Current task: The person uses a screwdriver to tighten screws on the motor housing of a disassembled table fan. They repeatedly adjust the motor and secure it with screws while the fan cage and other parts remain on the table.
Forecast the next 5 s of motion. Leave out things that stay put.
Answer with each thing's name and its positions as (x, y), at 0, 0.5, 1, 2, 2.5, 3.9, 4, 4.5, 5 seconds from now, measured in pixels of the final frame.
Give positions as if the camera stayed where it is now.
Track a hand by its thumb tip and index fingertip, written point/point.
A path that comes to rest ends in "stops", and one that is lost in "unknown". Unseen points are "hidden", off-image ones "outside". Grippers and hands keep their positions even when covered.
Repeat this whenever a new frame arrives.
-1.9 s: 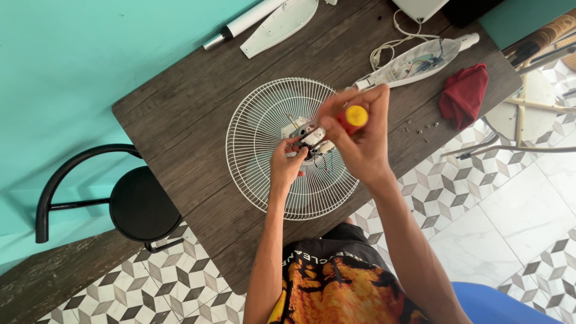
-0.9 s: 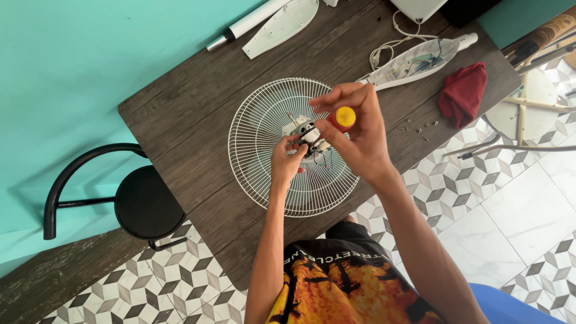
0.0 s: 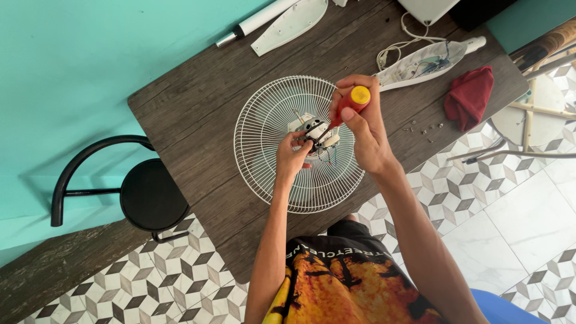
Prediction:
red screwdriver with yellow cap: (349, 105) (349, 108) (352, 105) (365, 98) (337, 99) (350, 103) (355, 107) (347, 106) (387, 78)
right hand: (342, 108)/(343, 89) (338, 116)/(344, 88) (345, 108)/(349, 82) (338, 96)/(355, 77) (309, 103)/(327, 81) (333, 104)/(346, 94) (330, 98)/(349, 91) (318, 104)/(344, 92) (372, 81)/(378, 65)

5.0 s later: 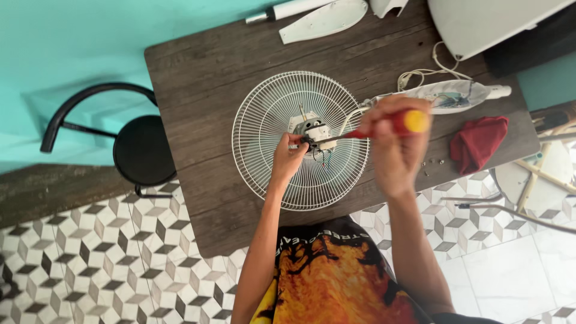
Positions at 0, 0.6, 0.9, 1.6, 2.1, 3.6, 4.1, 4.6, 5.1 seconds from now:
red screwdriver with yellow cap: (394, 125) (352, 128) (333, 128) (331, 125) (334, 124) (333, 129) stops
small black capacitor with wires: (305, 141) (304, 144) (298, 147) (294, 154) (306, 151) (306, 147) (305, 147) (307, 147) (298, 154)
left hand: (307, 143)/(301, 139) (305, 144)/(302, 136) (294, 145)/(292, 138) (296, 150)/(290, 142) (308, 143)/(306, 138) (314, 137)/(305, 129) (312, 138)/(303, 131) (307, 142)/(305, 134) (292, 149)/(295, 137)
right hand: (379, 124)/(391, 109) (334, 130)/(339, 115) (316, 140)/(319, 112) (309, 131)/(321, 110) (312, 133)/(321, 112) (319, 136)/(322, 113) stops

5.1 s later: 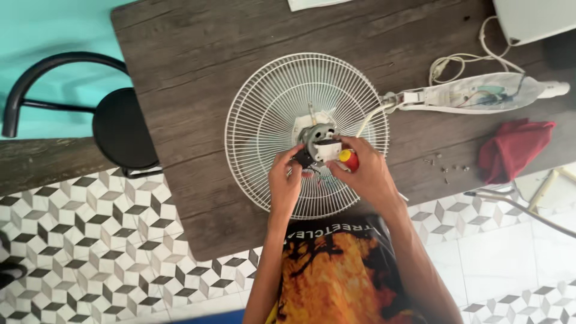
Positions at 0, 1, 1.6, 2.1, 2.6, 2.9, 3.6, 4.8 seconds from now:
red screwdriver with yellow cap: (348, 159) (354, 156) (377, 195) (326, 221) (328, 226) (328, 228) (334, 218) (348, 210)
small black capacitor with wires: (304, 158) (302, 164) (302, 164) (302, 164) (303, 169) (303, 176) (307, 188) (317, 190)
small metal screw: hidden hidden hidden (306, 212) (309, 209) (310, 208) (313, 204) (332, 197)
left hand: (298, 160)/(302, 144) (281, 157)/(283, 148) (292, 148)/(289, 147) (303, 207)/(304, 202) (301, 179)/(300, 167) (305, 187)/(304, 173) (310, 201)/(312, 187) (329, 206)/(327, 188)
right hand: (328, 163)/(337, 134) (325, 153)/(344, 128) (359, 179)/(373, 170) (310, 210)/(314, 204) (310, 209)/(316, 204) (313, 214)/(319, 209) (318, 206)/(324, 200) (333, 202)/(339, 193)

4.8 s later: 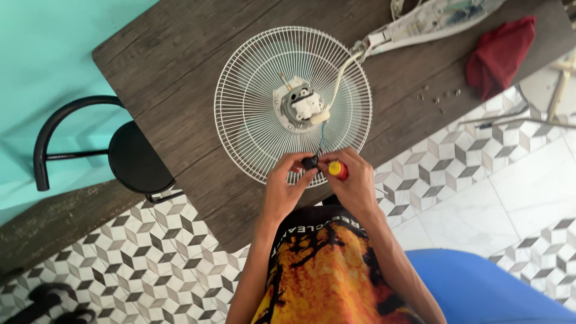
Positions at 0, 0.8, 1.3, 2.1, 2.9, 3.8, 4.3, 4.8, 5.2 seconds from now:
red screwdriver with yellow cap: (337, 170) (354, 159) (354, 151) (364, 140) (367, 145) (361, 146) (357, 131) (347, 138) (347, 141)
small black capacitor with wires: (310, 163) (323, 167) (324, 163) (336, 160) (339, 164) (331, 164) (304, 162) (281, 148) (286, 137)
small metal screw: (318, 162) (327, 159) (327, 150) (334, 143) (338, 150) (332, 153) hidden hidden hidden
left hand: (317, 171)/(311, 155) (331, 168)/(318, 151) (324, 159)/(315, 141) (330, 160)/(293, 116) (318, 159)/(294, 123) (329, 160)/(310, 135) (306, 159)/(290, 147) (275, 147)/(267, 139) (282, 135)/(272, 125)
right hand: (320, 166)/(324, 156) (337, 159)/(331, 149) (334, 153)/(331, 142) (340, 147)/(340, 140) (344, 154)/(344, 147) (339, 156)/(337, 148) (331, 139)/(332, 134) (323, 147)/(325, 142) (323, 150)/(325, 145)

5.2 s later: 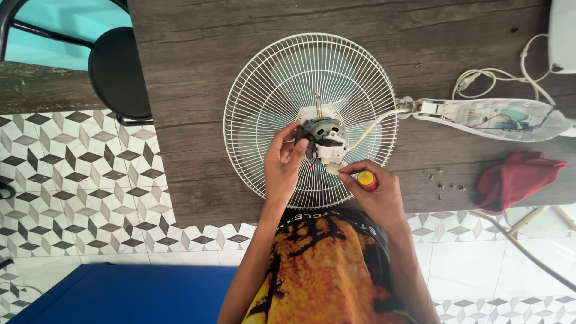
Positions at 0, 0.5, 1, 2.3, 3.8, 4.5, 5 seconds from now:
red screwdriver with yellow cap: (367, 181) (366, 181) (364, 181) (334, 169) (335, 175) (345, 165) (342, 161)
small black capacitor with wires: (303, 137) (304, 144) (308, 159) (320, 152) stops
left hand: (309, 144)/(301, 125) (304, 150)/(300, 133) (309, 161)/(303, 154) (318, 157)/(317, 146) (318, 167)/(320, 149) (318, 163)/(320, 146) (317, 159)/(320, 144)
right hand: (341, 177)/(344, 172) (340, 177)/(343, 172) (338, 175)/(341, 172) (325, 169)/(331, 155) (332, 174)/(333, 157) (329, 154)/(359, 146) (327, 154)/(356, 142)

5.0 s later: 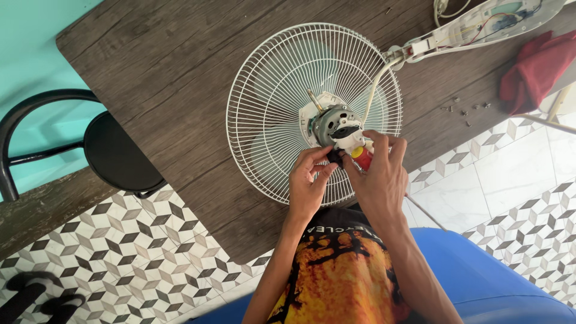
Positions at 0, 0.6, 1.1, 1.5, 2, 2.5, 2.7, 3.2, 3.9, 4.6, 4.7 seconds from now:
red screwdriver with yellow cap: (363, 158) (363, 156) (362, 155) (377, 160) (378, 164) (378, 163) (382, 162) (547, 155) (568, 188) (561, 189) (565, 196)
small black capacitor with wires: (335, 157) (336, 155) (336, 153) (338, 152) (334, 151) (327, 147) (323, 149) (317, 148) (318, 146) stops
left hand: (337, 165)/(332, 147) (337, 160)/(333, 145) (339, 160)/(336, 143) (339, 159)/(334, 143) (342, 156)/(329, 143) (338, 148)/(326, 138) (332, 145)/(321, 137) (326, 145)/(311, 141) (329, 142)/(310, 141) stops
right hand: (346, 158)/(370, 134) (346, 154)/(370, 134) (345, 154)/(370, 138) (356, 158)/(374, 138) (357, 160)/(367, 146) (364, 165)/(366, 139) (367, 166)/(372, 130) (500, 154)/(522, 145) (528, 192)/(535, 178) (525, 193)/(531, 177) (526, 198)/(532, 179)

